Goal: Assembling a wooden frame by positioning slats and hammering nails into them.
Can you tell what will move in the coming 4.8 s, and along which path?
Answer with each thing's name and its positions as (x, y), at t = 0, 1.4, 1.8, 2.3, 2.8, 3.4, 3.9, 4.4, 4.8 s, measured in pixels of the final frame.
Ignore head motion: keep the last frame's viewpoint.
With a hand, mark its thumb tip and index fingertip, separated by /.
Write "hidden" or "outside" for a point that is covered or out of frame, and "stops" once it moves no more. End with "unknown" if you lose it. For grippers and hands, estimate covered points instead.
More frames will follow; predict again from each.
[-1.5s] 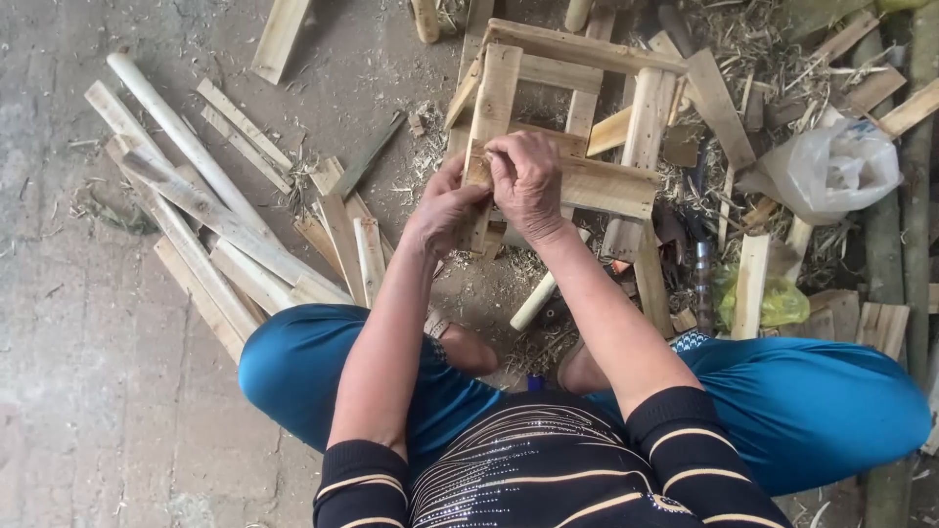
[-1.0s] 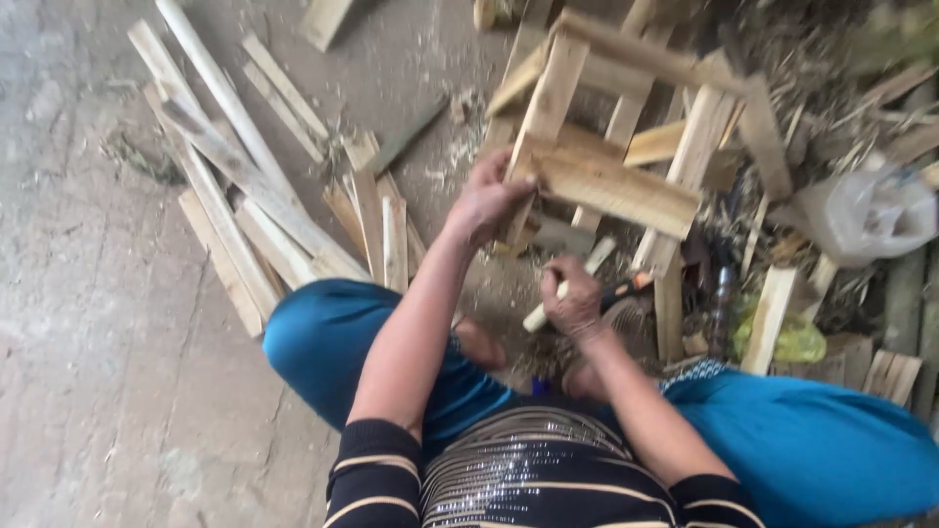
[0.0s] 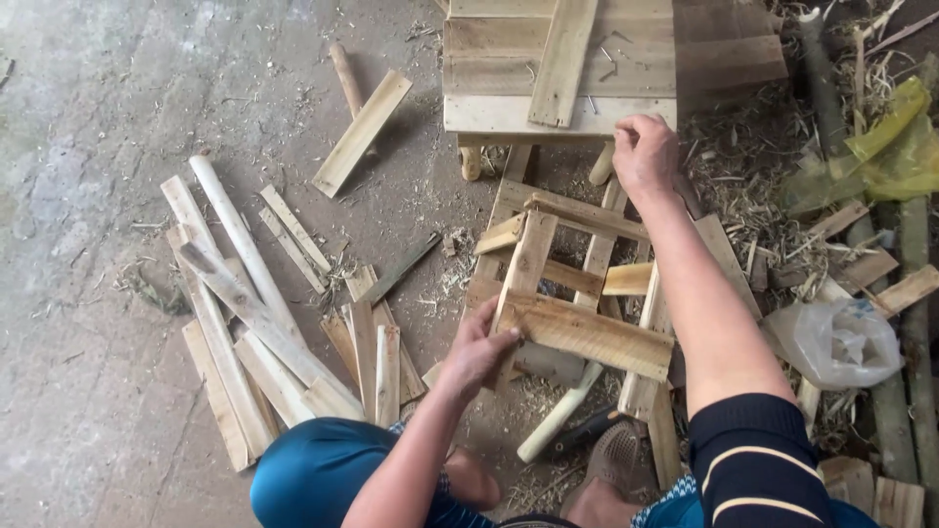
wooden stool frame: (584, 290) (581, 288) (580, 285) (574, 289) (568, 263) (607, 282) (599, 279) stops
small metal nail: (621, 35) (621, 35) (598, 51) (595, 30) (553, 162) (526, 303) (538, 307) (541, 311) (530, 313)
left hand: (526, 335)/(510, 296) (519, 339)/(511, 306) (518, 341)/(509, 305) (516, 341)/(510, 307) (519, 312)/(506, 278) (528, 312)/(520, 287) (524, 314)/(513, 285) (529, 309)/(517, 277) (527, 306)/(510, 271)
right hand: (619, 133)/(616, 127) (630, 57)/(622, 56) (619, 70)/(614, 73) (615, 58)/(617, 35) (593, 176)/(591, 173) (533, 287)/(535, 286) (543, 283)/(544, 283) (537, 281)/(540, 283) (532, 284)/(536, 287)

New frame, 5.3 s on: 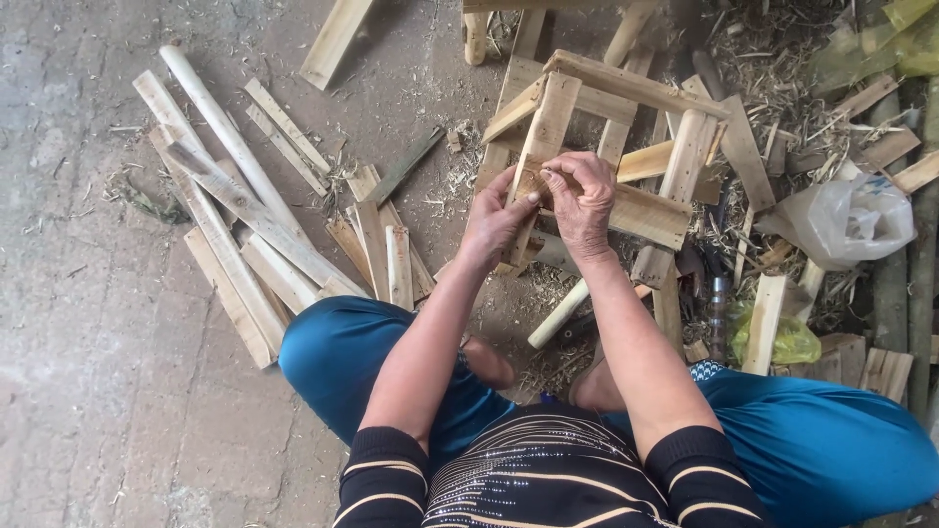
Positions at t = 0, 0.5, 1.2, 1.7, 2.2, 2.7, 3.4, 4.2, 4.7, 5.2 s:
wooden stool frame: (616, 161) (621, 160) (620, 161) (616, 160) (630, 172) (644, 167) (629, 158) (617, 151) (611, 147) (607, 137)
claw hammer with black grip: (640, 292) (640, 292) (640, 292) (640, 292) (640, 292) (640, 292) (640, 292) (670, 299) (694, 259) (602, 230)
small metal nail: (538, 172) (539, 171) (535, 162) (540, 168) (562, 180) (571, 173) (557, 167) (544, 165) (540, 157) (543, 152)
flat wooden slat: (666, 308) (666, 308) (666, 308) (666, 308) (666, 308) (693, 286) (767, 290) (702, 300) stops
left hand: (539, 198)/(522, 166) (544, 195)/(527, 170) (542, 173)/(536, 140) (538, 173)/(541, 167) (561, 180)/(563, 176) (566, 174)/(568, 168) (555, 168)/(557, 162) (548, 167)/(550, 160) (544, 163)/(544, 155) (544, 160)/(546, 151)
right hand: (539, 167)/(544, 168) (541, 164)/(544, 166) (539, 168)/(541, 168) (549, 181)/(547, 172) (555, 324)/(570, 328) (670, 313)/(696, 312) (704, 314)/(755, 314) (664, 288)/(675, 289) (683, 249)/(674, 250) (606, 230)/(615, 187)

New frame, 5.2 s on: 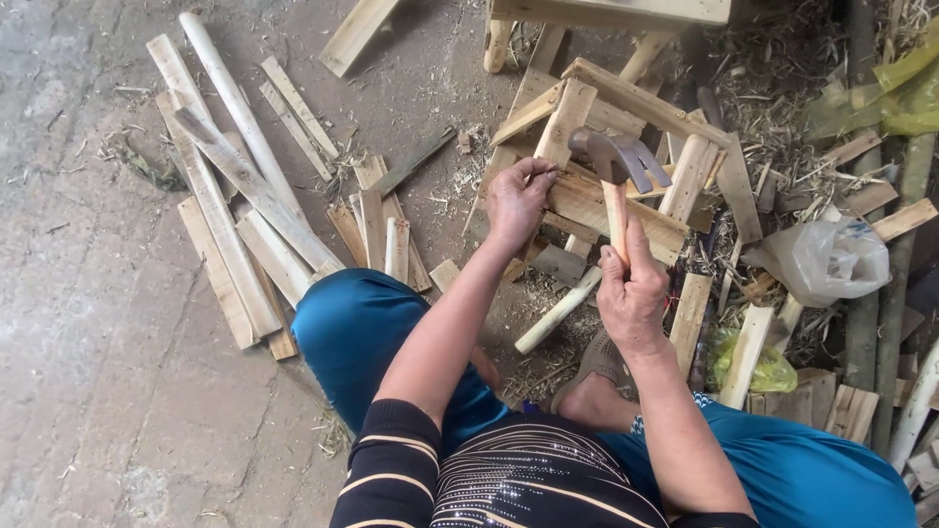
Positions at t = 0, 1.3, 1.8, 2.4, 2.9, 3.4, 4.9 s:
claw hammer with black grip: (619, 242) (622, 245) (632, 247) (611, 245) (597, 247) (617, 230) (600, 247)
left hand: (556, 178)/(558, 170) (555, 180)/(557, 165) (552, 179)/(554, 165) (535, 184)/(533, 139) (536, 181)/(515, 137) (535, 190)/(521, 147) (550, 185)/(532, 150)
right hand: (612, 247)/(625, 208) (612, 252)/(626, 213) (621, 251)/(640, 214) (603, 250)/(613, 215) (589, 255)/(596, 216) (606, 233)/(605, 194) (565, 249)/(583, 245)

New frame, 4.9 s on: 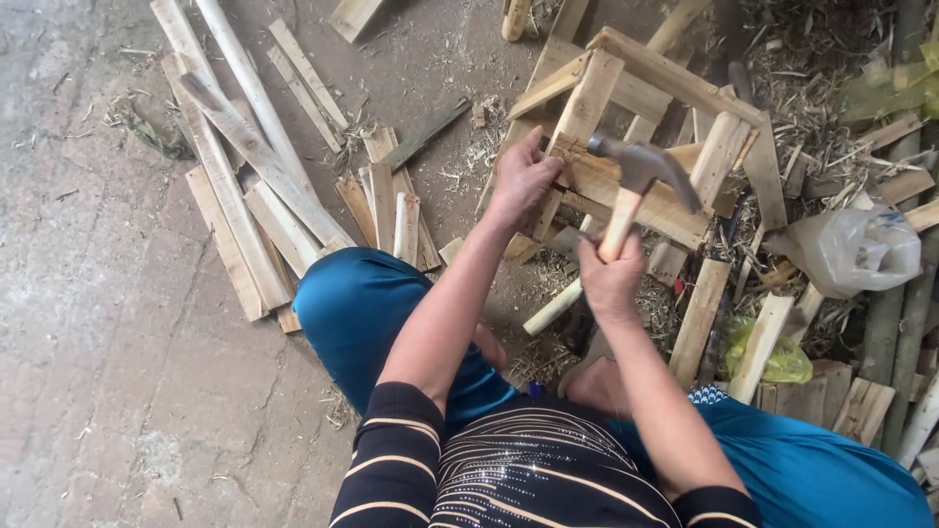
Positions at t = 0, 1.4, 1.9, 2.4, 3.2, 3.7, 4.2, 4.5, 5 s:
claw hammer with black grip: (616, 235) (575, 218) (574, 213) (606, 235) (601, 229) (648, 202) (670, 189) (653, 221) (660, 205)
left hand: (566, 166)/(548, 128) (558, 162)/(566, 164) (555, 175)/(561, 154) (559, 166)/(555, 142) (562, 164)/(560, 162) (564, 168)/(564, 171) stops
right hand: (578, 234)/(597, 231) (563, 214)/(566, 221) (560, 219)/(558, 222) (582, 222)/(590, 218) (578, 214)/(584, 217) (642, 190)/(635, 153) (660, 176)/(649, 139) (644, 202)/(634, 172) (652, 190)/(637, 159)

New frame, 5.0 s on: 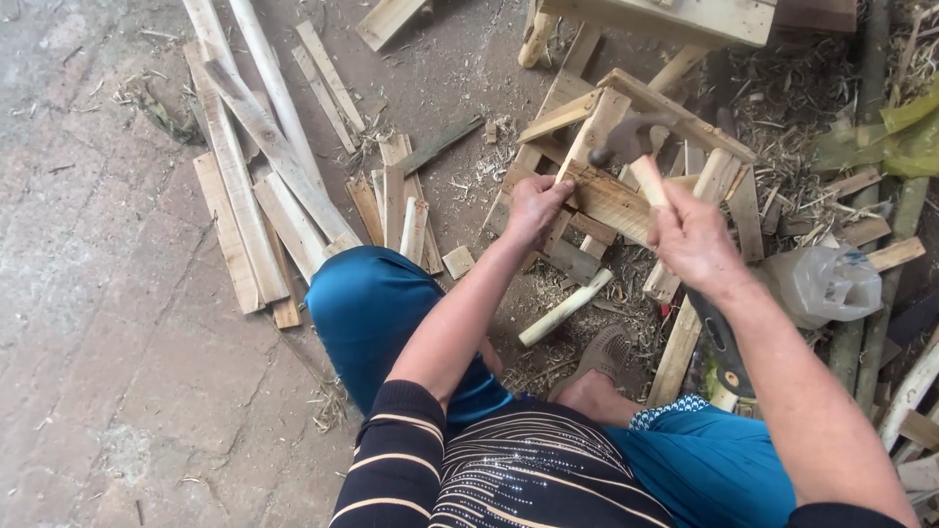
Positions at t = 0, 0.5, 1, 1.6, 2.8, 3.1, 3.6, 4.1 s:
claw hammer with black grip: (668, 223) (671, 220) (658, 249) (623, 255) (624, 256) (639, 258) (651, 236) (650, 229)
left hand: (574, 190)/(570, 189) (574, 187)/(572, 186) (571, 187)/(568, 185) (571, 190)/(564, 191) (570, 190)/(557, 205) (574, 186)/(567, 199) stops
right hand: (662, 208)/(649, 180) (665, 209)/(649, 186) (635, 232)/(648, 226) (606, 236)/(619, 236) (615, 234)/(626, 229) (636, 234)/(629, 239) (633, 220)/(638, 173) (633, 214)/(639, 172)

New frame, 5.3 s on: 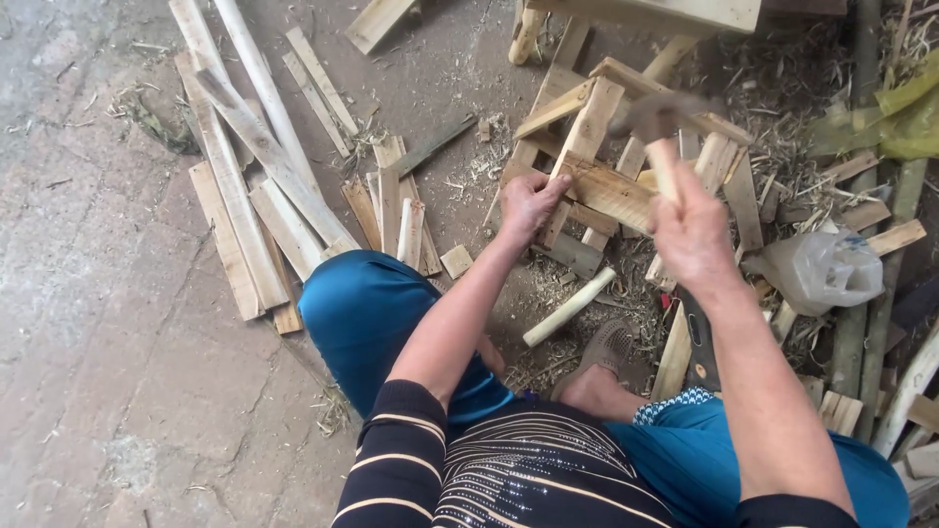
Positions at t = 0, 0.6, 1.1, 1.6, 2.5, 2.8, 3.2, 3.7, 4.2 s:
claw hammer with black grip: (675, 213) (697, 203) (684, 206) (676, 216) (640, 235) (665, 202) (686, 194) (673, 203) (736, 285)
right hand: (663, 193)/(651, 157) (689, 171)/(697, 121) (680, 179)/(699, 127) (668, 190)/(674, 143) (628, 211)/(623, 185) (659, 182)/(683, 139) (679, 168)/(697, 120) (665, 172)/(673, 126) (737, 264)/(749, 240)

